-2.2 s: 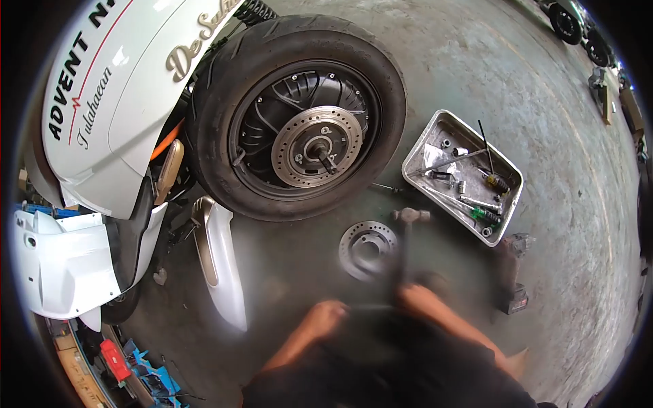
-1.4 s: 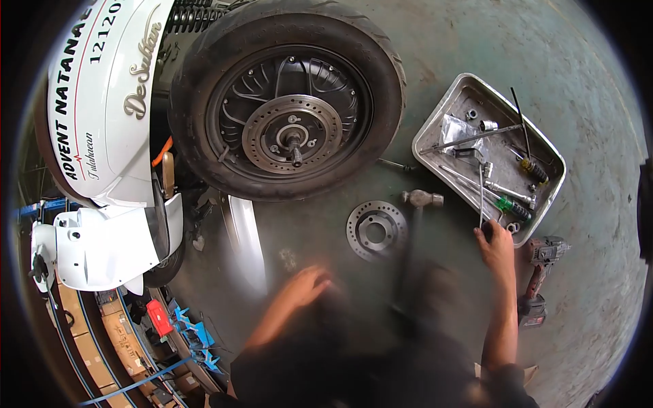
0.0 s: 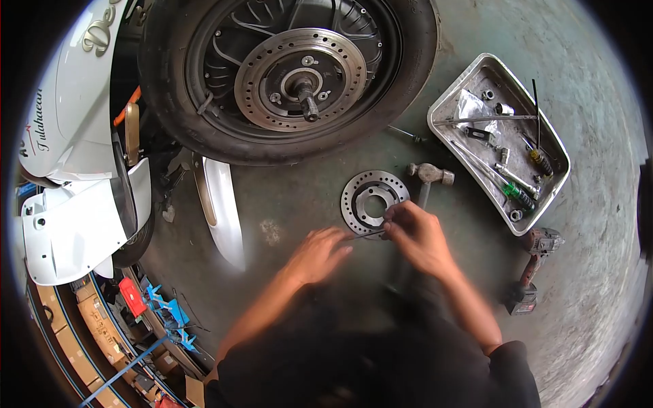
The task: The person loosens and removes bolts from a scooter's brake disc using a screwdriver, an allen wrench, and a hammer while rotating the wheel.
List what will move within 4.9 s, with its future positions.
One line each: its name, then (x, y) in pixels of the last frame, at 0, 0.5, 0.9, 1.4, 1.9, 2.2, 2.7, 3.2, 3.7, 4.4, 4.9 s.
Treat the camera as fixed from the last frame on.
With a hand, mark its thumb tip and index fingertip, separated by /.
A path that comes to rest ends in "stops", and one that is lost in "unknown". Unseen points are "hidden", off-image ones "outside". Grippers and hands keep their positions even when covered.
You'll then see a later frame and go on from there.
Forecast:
scooter wheel with black tire and brake disc: (293, 53) (293, 53) (293, 53) (293, 53) (289, 48) (283, 36) (299, 45) (305, 28) (309, 32) (301, 40) (301, 40)
left hand: (349, 251)/(350, 233) (325, 243)/(324, 234) (310, 241)/(307, 232) (237, 198)/(231, 186) (178, 151)/(193, 141) (162, 123)/(177, 96) (209, 134)/(221, 117) (235, 147)/(244, 135) (187, 119)/(204, 106) (198, 167)/(209, 160) (416, 177)/(410, 162)
right hand: (390, 224)/(390, 215) (402, 216)/(406, 204) (414, 211)/(417, 200) (439, 128)/(436, 134) (453, 22)/(433, 28) (448, 17)/(417, 18) outside unknown

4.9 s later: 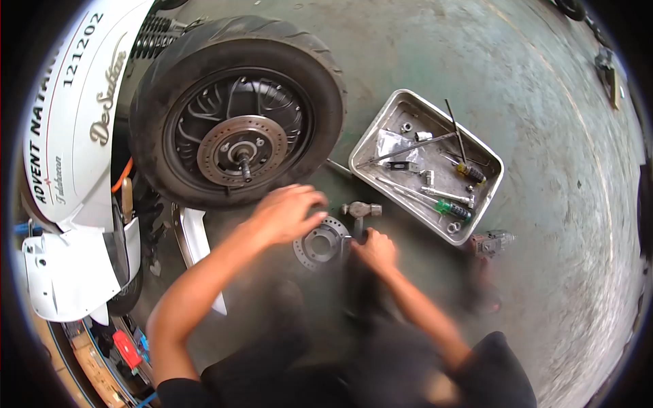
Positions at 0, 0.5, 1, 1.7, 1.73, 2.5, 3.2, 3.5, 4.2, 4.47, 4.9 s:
dark green-handled screwdriver with metal cap: (342, 168) (342, 168) (342, 168) (342, 168) (342, 168) (348, 169) (349, 228) (300, 224) (285, 163) (298, 193) (302, 151)
left hand: (323, 216)/(321, 205) (456, 223)/(465, 210) (427, 221)/(438, 207) (345, 258)/(338, 243) (345, 257)/(338, 244) (373, 176)/(372, 164) (346, 278)/(363, 214) (306, 260)/(305, 242) (244, 194)/(232, 181) (290, 240)/(290, 226) (269, 191)/(255, 170)
right hand: (352, 241)/(367, 234) (349, 239)/(367, 243) (354, 243)/(366, 238) (351, 239)/(367, 232) (351, 239)/(367, 233) (372, 197)/(381, 187) (341, 243)/(343, 242) (371, 236)/(372, 242) (344, 253)/(352, 255) (285, 224)/(291, 198) (242, 172)/(244, 149)

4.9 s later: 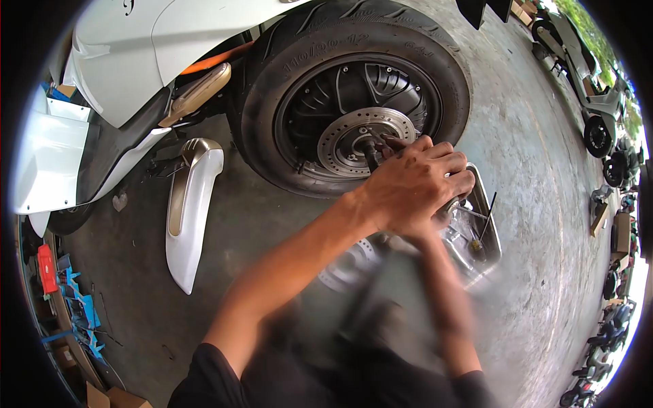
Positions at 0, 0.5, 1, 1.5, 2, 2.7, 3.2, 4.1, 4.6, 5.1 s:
ball-peen hammer with black handle: (377, 273) (377, 273) (377, 273) (388, 271) (420, 265) (482, 245) (537, 274) (493, 247) (587, 346) (441, 279)
dark green-handled screwdriver with metal cap: (418, 178) (417, 172) (422, 166) (424, 162) (414, 158) (416, 155) (423, 156) (419, 149) stops
left hand: (444, 208)/(458, 187) (455, 196)/(456, 177) (452, 182)/(446, 165) (456, 159)/(437, 167) (455, 161)/(437, 170) (447, 175)/(445, 167) (447, 175)/(445, 173) (451, 165)/(441, 168) stops
right hand: (381, 167)/(394, 148) (379, 158)/(389, 142) (380, 146)/(387, 134) (376, 270)/(392, 274) (417, 257)/(419, 248) (479, 264)/(466, 251) (534, 278)/(522, 273) (484, 259)/(475, 257) unknown

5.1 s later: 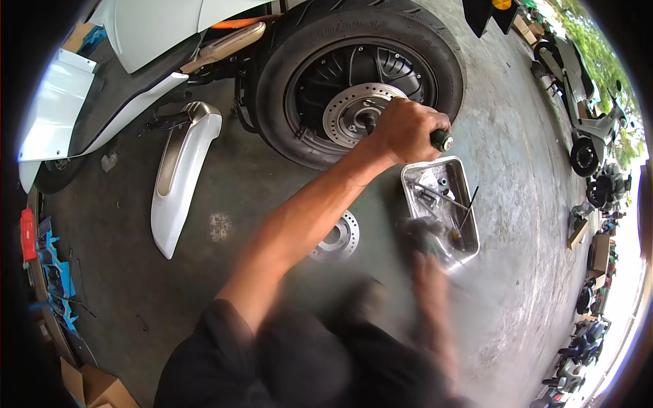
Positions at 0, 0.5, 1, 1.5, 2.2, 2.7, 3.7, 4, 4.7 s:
ball-peen hammer with black handle: (423, 255) (479, 219) (580, 316) (419, 257) (442, 240) (484, 208) (498, 206) (494, 203) (490, 183)
dark green-handled screwdriver with metal cap: (416, 129) (414, 130) (417, 127) (413, 129) (412, 125) (409, 123) (409, 118) (402, 118) (397, 115)
left hand: (443, 135)/(438, 137) (440, 139)/(432, 138) (442, 131)/(436, 133) (442, 136)/(435, 137) (443, 128)/(435, 130) (440, 120)/(426, 127) (442, 112)/(426, 119) (437, 108)/(419, 119) (437, 107)/(419, 113)
right hand: (418, 251)/(420, 261) (477, 219)/(458, 217) (587, 347)/(584, 308) (411, 255)/(414, 263) (438, 241)/(435, 252) (486, 211)/(470, 226) (486, 208)/(485, 220) (478, 205)/(477, 219) (471, 186)/(478, 184)

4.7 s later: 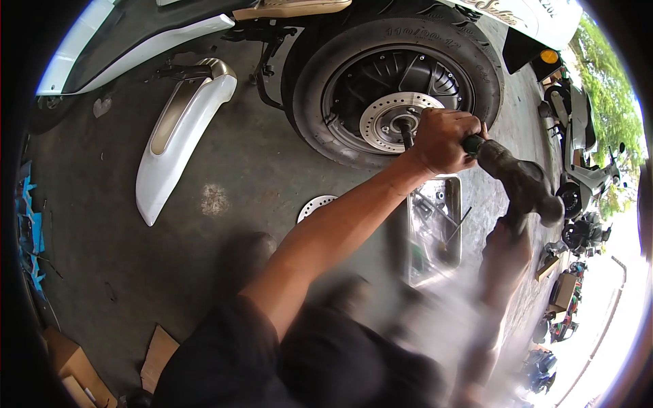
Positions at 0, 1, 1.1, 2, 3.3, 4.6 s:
ball-peen hammer with black handle: (515, 219) (478, 256) (456, 269) (409, 268) (403, 276) (406, 293)
dark green-handled screwdriver with metal cap: (452, 137) (443, 140) (424, 129) (354, 98) (359, 91) (357, 91)
left hand: (489, 142)/(473, 143) (473, 156)/(469, 150) (470, 141)/(457, 137) (450, 115)/(427, 128) (450, 124)/(428, 133) (446, 120)/(428, 131)
right hand: (502, 218)/(504, 217) (473, 261)/(470, 258) (456, 268)/(454, 270) (419, 271)/(415, 282) (463, 321)/(490, 258) (481, 304)/(479, 258)

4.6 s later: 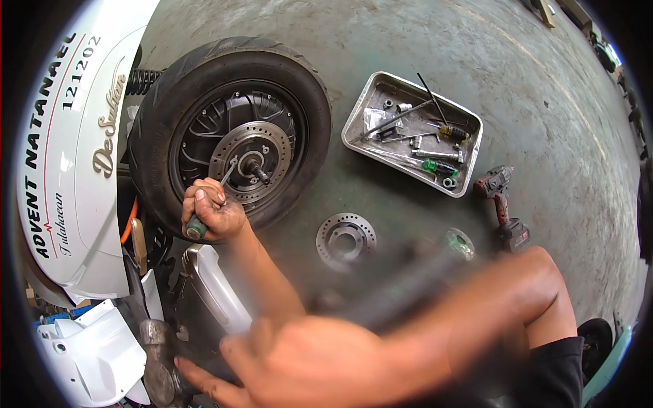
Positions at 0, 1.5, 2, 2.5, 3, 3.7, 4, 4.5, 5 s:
ball-peen hammer with black handle: (286, 342) (433, 228) (438, 235) (438, 235) (438, 235) (440, 232) (437, 233) (405, 204) (267, 158)
dark green-handled screwdriver with metal cap: (210, 202) hidden (351, 283) stops
silver L-shaped allen wrench: (408, 137) (408, 137) (400, 135) (365, 165) (239, 211) (204, 199) (202, 197) (197, 194) (192, 194)
left hand: (202, 189)/(214, 204) (288, 226)/(288, 220) (299, 253)/(298, 250) (312, 236)/(306, 224) (245, 226)/(241, 226) (203, 212)/(201, 210) (198, 207)/(197, 207) (190, 202)/(190, 201) (190, 204)/(189, 203)
right hand: (238, 370)/(222, 331) (423, 211)/(422, 202) (413, 138)/(415, 129) (391, 162)/(392, 157) (425, 201)/(428, 191) (438, 232)/(447, 228) (432, 239)/(441, 229) (402, 211)/(407, 196) (279, 171)/(278, 141)

